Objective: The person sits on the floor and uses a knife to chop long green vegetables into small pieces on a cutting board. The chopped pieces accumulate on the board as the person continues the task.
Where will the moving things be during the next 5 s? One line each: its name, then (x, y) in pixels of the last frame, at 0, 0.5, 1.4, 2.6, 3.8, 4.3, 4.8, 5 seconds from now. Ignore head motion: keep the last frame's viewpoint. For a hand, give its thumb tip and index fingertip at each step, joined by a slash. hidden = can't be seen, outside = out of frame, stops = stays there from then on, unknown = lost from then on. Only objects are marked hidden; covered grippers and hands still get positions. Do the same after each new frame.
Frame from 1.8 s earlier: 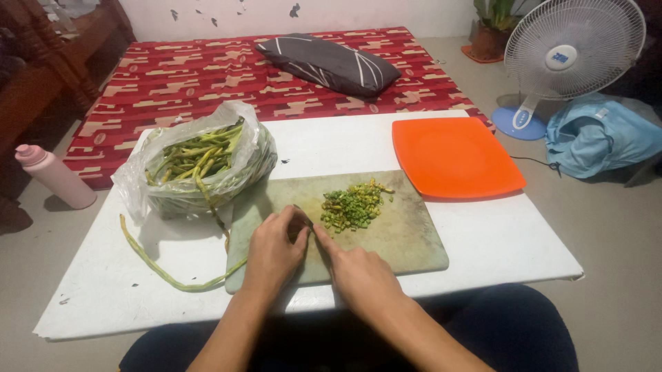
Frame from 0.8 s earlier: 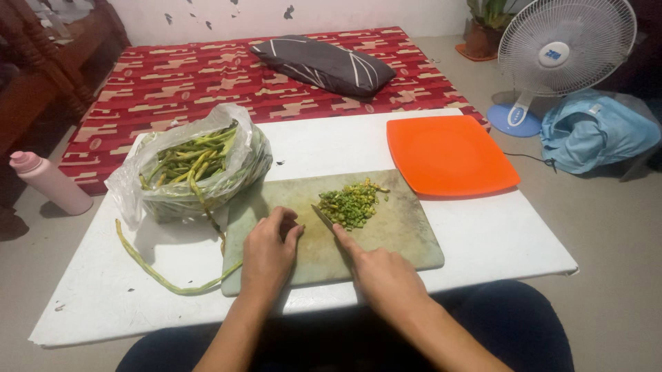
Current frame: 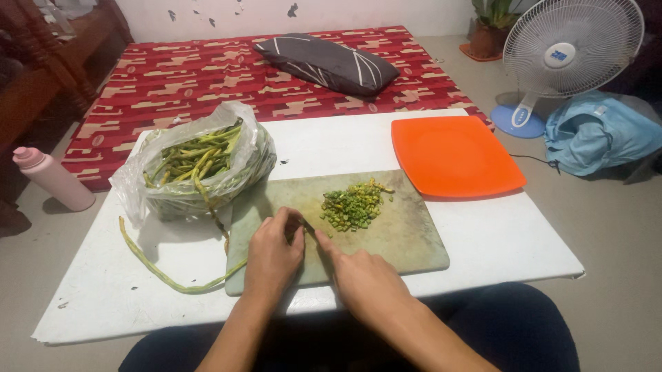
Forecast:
kitchen knife: (314, 235) (304, 225) (317, 230) (316, 235) (311, 229) (322, 238) (317, 235) (309, 231)
right hand: (345, 273)/(323, 229) (336, 265)/(311, 222) (341, 272)/(326, 226) (353, 279)/(326, 231) (334, 269)/(320, 226) (360, 277)/(333, 232) (342, 272)/(324, 226) (334, 266)/(316, 227)

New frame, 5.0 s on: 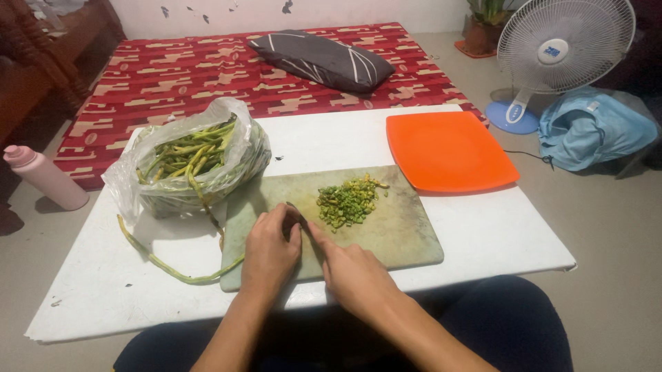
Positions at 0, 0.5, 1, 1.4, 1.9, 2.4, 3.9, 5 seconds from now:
kitchen knife: (306, 226) (310, 234) (312, 232) (324, 230) (315, 230) (309, 223) (314, 221) (318, 226)
long green bean: (195, 280) (197, 281) (197, 281) (196, 280) (203, 277) (204, 278) (206, 271) (208, 272)
left hand: (297, 225)/(294, 217) (298, 225)/(292, 215) (294, 222)/(289, 215) (284, 232)/(294, 215) (302, 225)/(301, 218) (302, 227)/(301, 218) (306, 220)/(305, 214) (300, 223)/(299, 210)
right hand: (331, 260)/(313, 222) (343, 283)/(321, 231) (348, 276)/(321, 227) (352, 269)/(336, 223) (340, 267)/(324, 221) (331, 254)/(315, 217) (338, 258)/(319, 217) (344, 262)/(325, 219)

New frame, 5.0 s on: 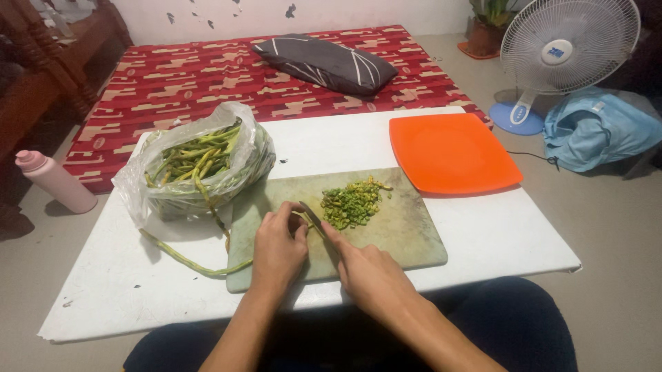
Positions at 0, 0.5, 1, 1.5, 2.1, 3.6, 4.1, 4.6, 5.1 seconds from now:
left hand: (303, 225)/(302, 211) (305, 224)/(300, 213) (304, 226)/(299, 215) (303, 226)/(297, 212) (305, 224)/(297, 214) (308, 231)/(304, 230) (305, 230)/(303, 228) (306, 229)/(303, 221) (308, 230)/(306, 228)
right hand: (347, 263)/(327, 221) (345, 276)/(332, 231) (352, 273)/(338, 227) (339, 264)/(318, 225) (349, 271)/(319, 224) (345, 277)/(332, 232) (351, 275)/(326, 230) (349, 270)/(332, 226) (345, 273)/(332, 231)

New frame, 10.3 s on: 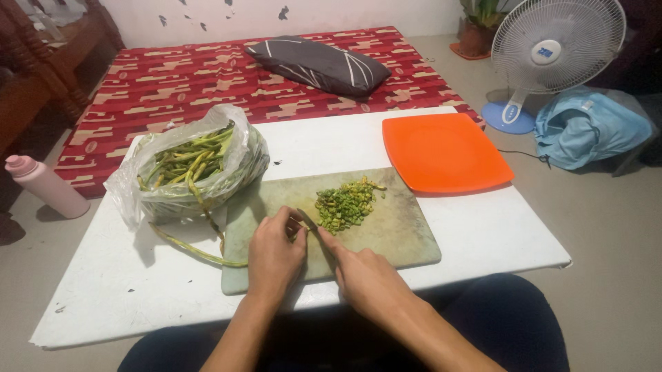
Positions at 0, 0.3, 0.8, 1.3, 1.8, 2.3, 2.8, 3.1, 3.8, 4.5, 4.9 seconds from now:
kitchen knife: (317, 232) (318, 235) (308, 223) (322, 228) (315, 235) (306, 227) (316, 235) (311, 235) (305, 231) (318, 231) (316, 233)
right hand: (342, 267)/(324, 225) (342, 275)/(330, 228) (328, 251)/(312, 217) (350, 263)/(331, 220) (341, 276)/(326, 233) (333, 262)/(312, 225) (347, 270)/(325, 227) (341, 273)/(319, 230) (340, 268)/(310, 224) (343, 265)/(325, 224) (345, 270)/(327, 228)

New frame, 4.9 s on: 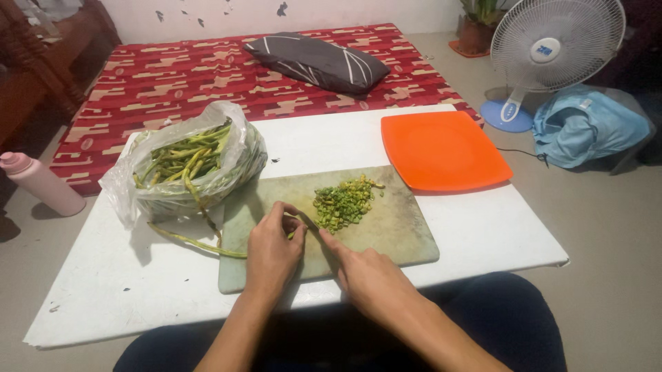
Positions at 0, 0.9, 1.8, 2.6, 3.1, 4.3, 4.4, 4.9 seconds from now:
left hand: (303, 225)/(295, 214) (304, 228)/(295, 219) (299, 226)/(293, 217) (290, 231)/(293, 214) (299, 226)/(297, 213) (304, 230)/(300, 229) stops
right hand: (345, 269)/(326, 227) (352, 262)/(331, 225) (339, 267)/(312, 222) (351, 267)/(328, 223) (349, 272)/(328, 231) stops

